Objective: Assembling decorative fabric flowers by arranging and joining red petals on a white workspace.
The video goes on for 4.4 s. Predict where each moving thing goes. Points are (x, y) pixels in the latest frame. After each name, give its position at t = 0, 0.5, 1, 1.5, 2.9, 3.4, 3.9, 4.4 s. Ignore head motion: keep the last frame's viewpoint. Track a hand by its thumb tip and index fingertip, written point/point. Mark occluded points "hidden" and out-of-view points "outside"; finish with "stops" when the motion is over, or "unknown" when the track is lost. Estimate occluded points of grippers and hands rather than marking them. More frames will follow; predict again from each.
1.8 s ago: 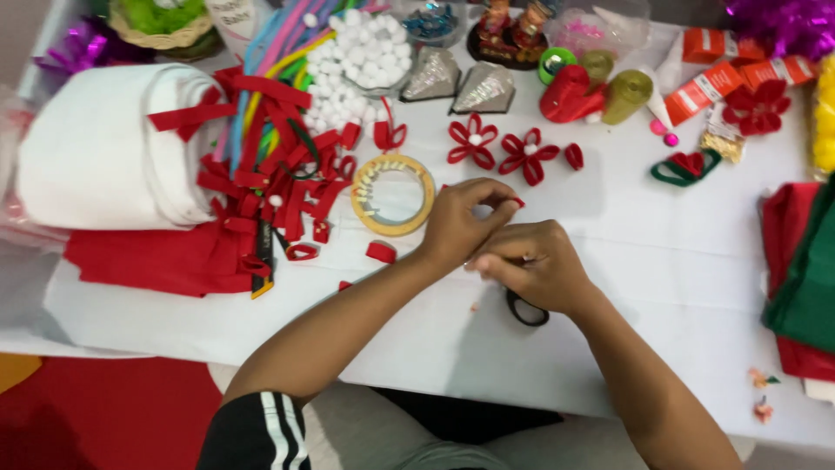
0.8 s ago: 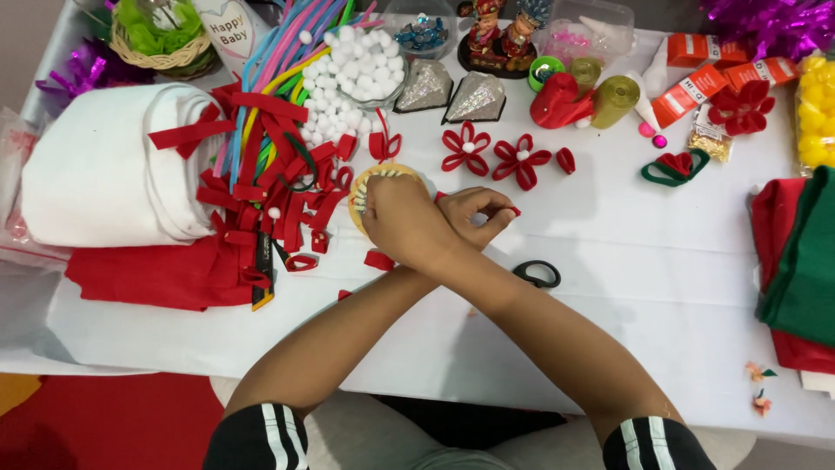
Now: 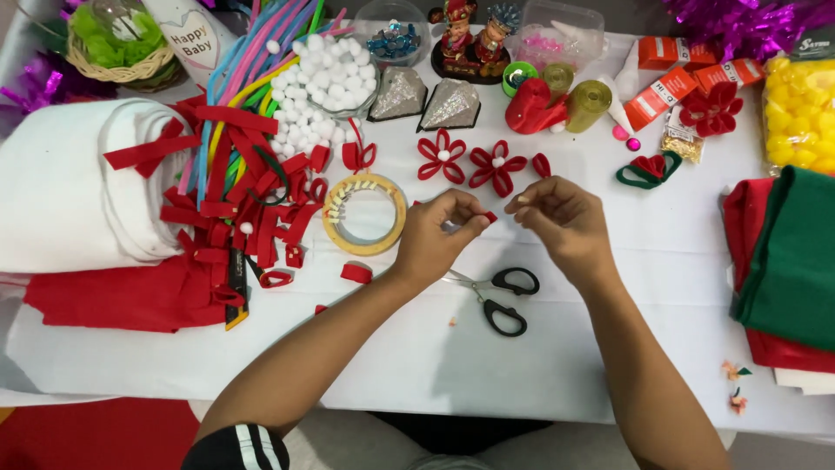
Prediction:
right hand: (516, 211)/(520, 201) (503, 222)/(521, 207) (501, 222)/(522, 206) (504, 219)/(523, 205) (521, 213)/(515, 209) (508, 223)/(501, 226) (502, 221)/(509, 216) (523, 218)/(521, 206)

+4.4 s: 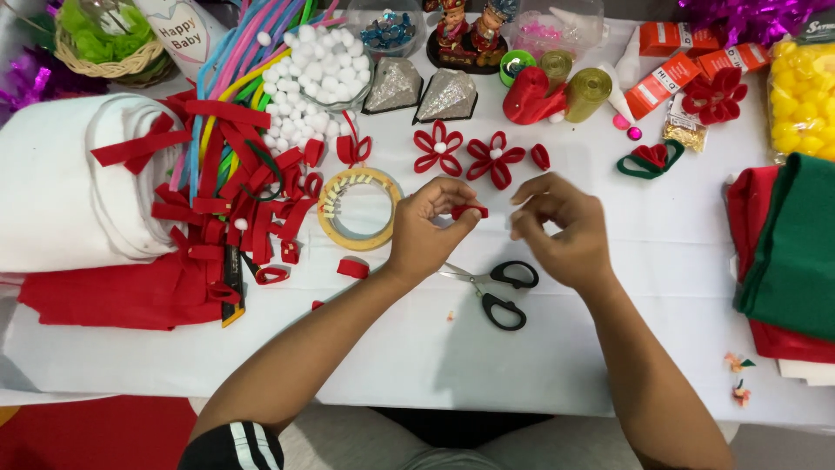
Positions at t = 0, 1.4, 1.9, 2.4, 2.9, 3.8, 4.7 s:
left hand: (477, 209)/(473, 195) (481, 218)/(477, 200) (477, 214)/(477, 199) (480, 215)/(479, 203) (482, 220)/(479, 211) stops
right hand: (520, 213)/(518, 201) (498, 217)/(498, 217) (504, 214)/(498, 210) (500, 219)/(496, 218) (498, 218)/(495, 213) (497, 216)/(496, 211) (496, 218)/(492, 220)

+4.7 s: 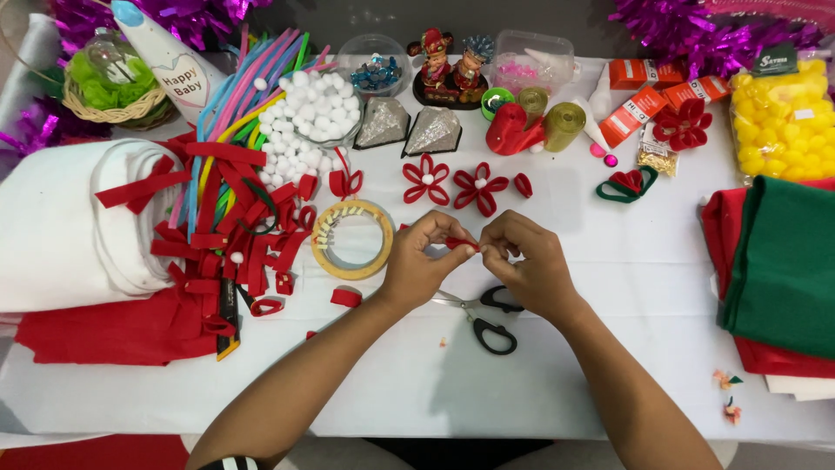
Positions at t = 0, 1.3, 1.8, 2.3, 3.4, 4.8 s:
red felt loop petal: (462, 244) (467, 247) (452, 236) (462, 238) (479, 246) (475, 238)
left hand: (473, 248)/(462, 237) (484, 255)/(479, 239) (467, 237)/(464, 227) (472, 245)/(464, 226) (471, 241)/(471, 225) (467, 236)/(463, 220)

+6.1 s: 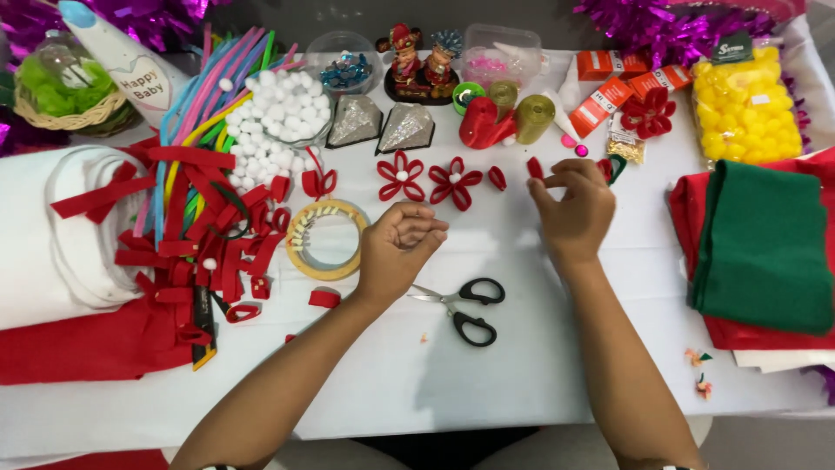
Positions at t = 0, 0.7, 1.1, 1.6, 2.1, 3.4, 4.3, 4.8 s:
red felt loop petal: (535, 170) (512, 179) (512, 175) stops
right hand: (535, 181)/(544, 182) (522, 196)/(516, 182) (517, 187)/(514, 182) (519, 185)/(513, 181) (525, 185)/(521, 170) (507, 186)/(504, 180) (498, 187)/(501, 181) (499, 184)/(500, 182)

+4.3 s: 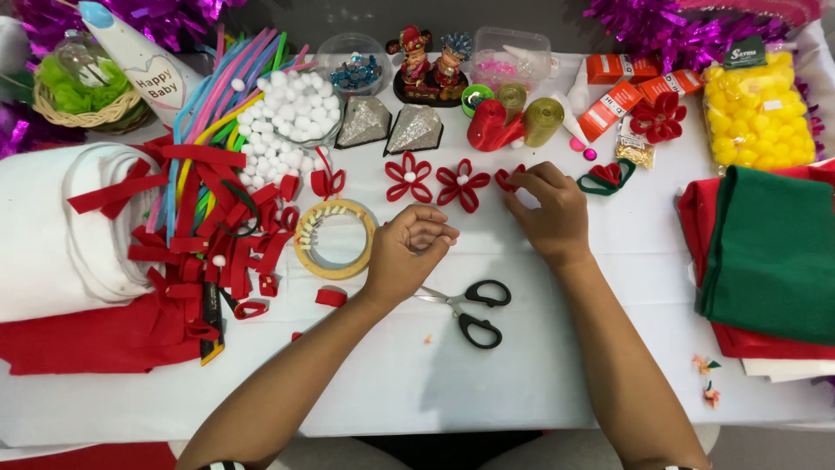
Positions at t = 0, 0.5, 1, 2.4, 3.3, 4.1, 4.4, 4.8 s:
red felt strip: (274, 249) (274, 249) (274, 249) (274, 249) (274, 249) (266, 259) (421, 249) (468, 242)
left hand: (446, 240)/(445, 221) (445, 241)/(445, 221) (447, 241)/(446, 222) (450, 243)/(449, 224) (457, 243)/(457, 226) (466, 240)/(464, 220) (446, 222)/(445, 210) (459, 234)/(464, 223)
right hand: (507, 189)/(510, 183) (508, 186)/(510, 184) (517, 183)/(518, 183) (528, 196)/(538, 174) (523, 193)/(516, 184) (298, 245)/(303, 241) (442, 239)/(442, 234) (496, 231)/(496, 229)

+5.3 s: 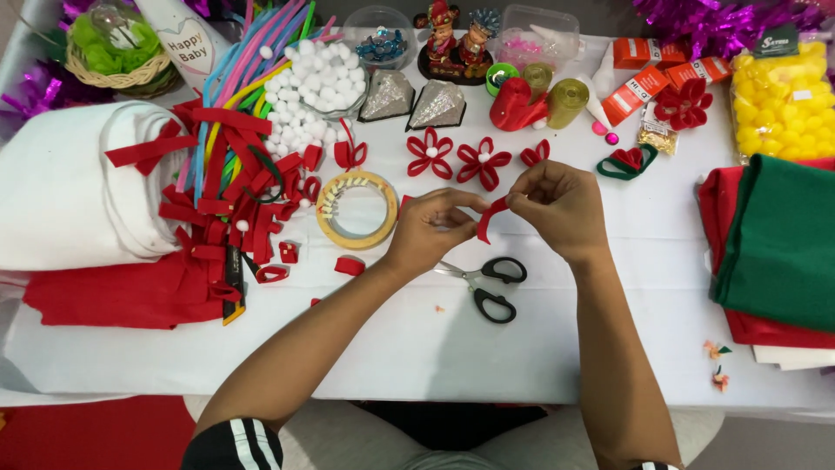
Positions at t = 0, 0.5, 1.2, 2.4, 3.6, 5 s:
red felt strip: (488, 218) (486, 223) (482, 208) (477, 204) (474, 203) (476, 211)
left hand: (482, 225)/(485, 206) (469, 208)/(476, 209) (481, 216)/(477, 208) (473, 211)/(466, 197) stops
right hand: (512, 202)/(513, 195) (501, 198)/(499, 188) (492, 202)/(490, 190) (485, 207)/(482, 201) (483, 203)/(482, 199) (340, 216)/(345, 227)

